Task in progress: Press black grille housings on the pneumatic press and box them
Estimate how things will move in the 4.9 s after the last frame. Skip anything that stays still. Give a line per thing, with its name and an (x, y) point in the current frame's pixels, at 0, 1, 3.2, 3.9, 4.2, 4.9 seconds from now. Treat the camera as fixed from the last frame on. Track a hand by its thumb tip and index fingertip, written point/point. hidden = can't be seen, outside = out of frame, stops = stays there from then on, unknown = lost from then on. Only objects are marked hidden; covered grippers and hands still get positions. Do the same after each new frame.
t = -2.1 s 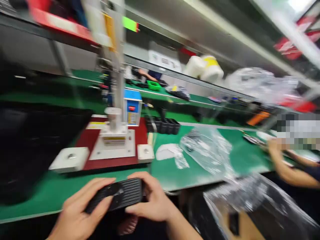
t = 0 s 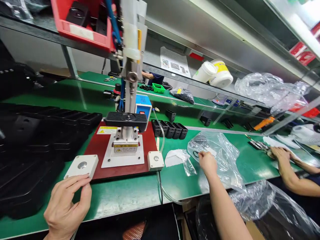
black plastic housing shell: hidden hidden hidden hidden (152, 187) (129, 183)
left hand: (90, 182)/(92, 182) (88, 174)/(87, 165) (120, 183)/(127, 179) (118, 187)/(125, 183) (127, 203)/(127, 183) (129, 193)/(129, 177)
right hand: (201, 154)/(199, 156) (154, 152)/(150, 144) unknown

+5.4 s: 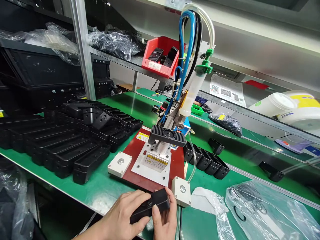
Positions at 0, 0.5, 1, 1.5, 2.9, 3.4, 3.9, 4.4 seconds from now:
black plastic housing shell: (149, 205) (149, 206) (149, 203) (152, 203) (171, 133) stops
left hand: (147, 217)/(152, 198) (147, 216)/(151, 198) (146, 218)/(148, 195) (146, 221)/(150, 192) (162, 120)/(164, 120) (160, 120)/(166, 122) stops
right hand: (158, 204)/(166, 189) (157, 204)/(166, 189) (147, 211)/(169, 189) (150, 210)/(168, 189) (178, 135)/(177, 127) (188, 134)/(179, 129) (188, 134)/(179, 128) (185, 130)/(177, 126)

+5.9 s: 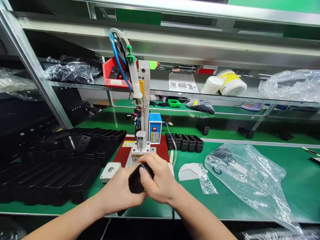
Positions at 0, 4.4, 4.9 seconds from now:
left hand: (142, 192)/(144, 181) outside unknown

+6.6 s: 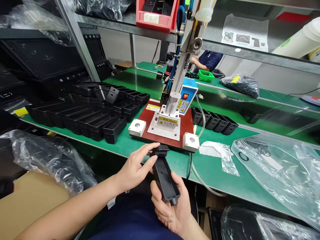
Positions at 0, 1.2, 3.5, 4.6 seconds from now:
black ribbed grille cover: (165, 175) (172, 138) (174, 96) (174, 96)
left hand: (154, 157)/(159, 145) (165, 136)/(166, 124) unknown
right hand: (169, 170)/(157, 194) (170, 150)/(175, 132) (235, 145)/(234, 147) (189, 120)/(188, 107)

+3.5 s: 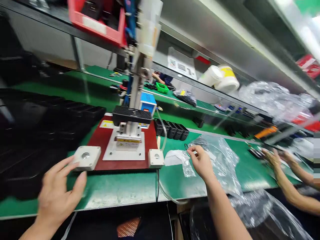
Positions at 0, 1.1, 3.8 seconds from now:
right hand: (188, 151)/(187, 152) (148, 140)/(145, 128) (232, 191)/(239, 183)

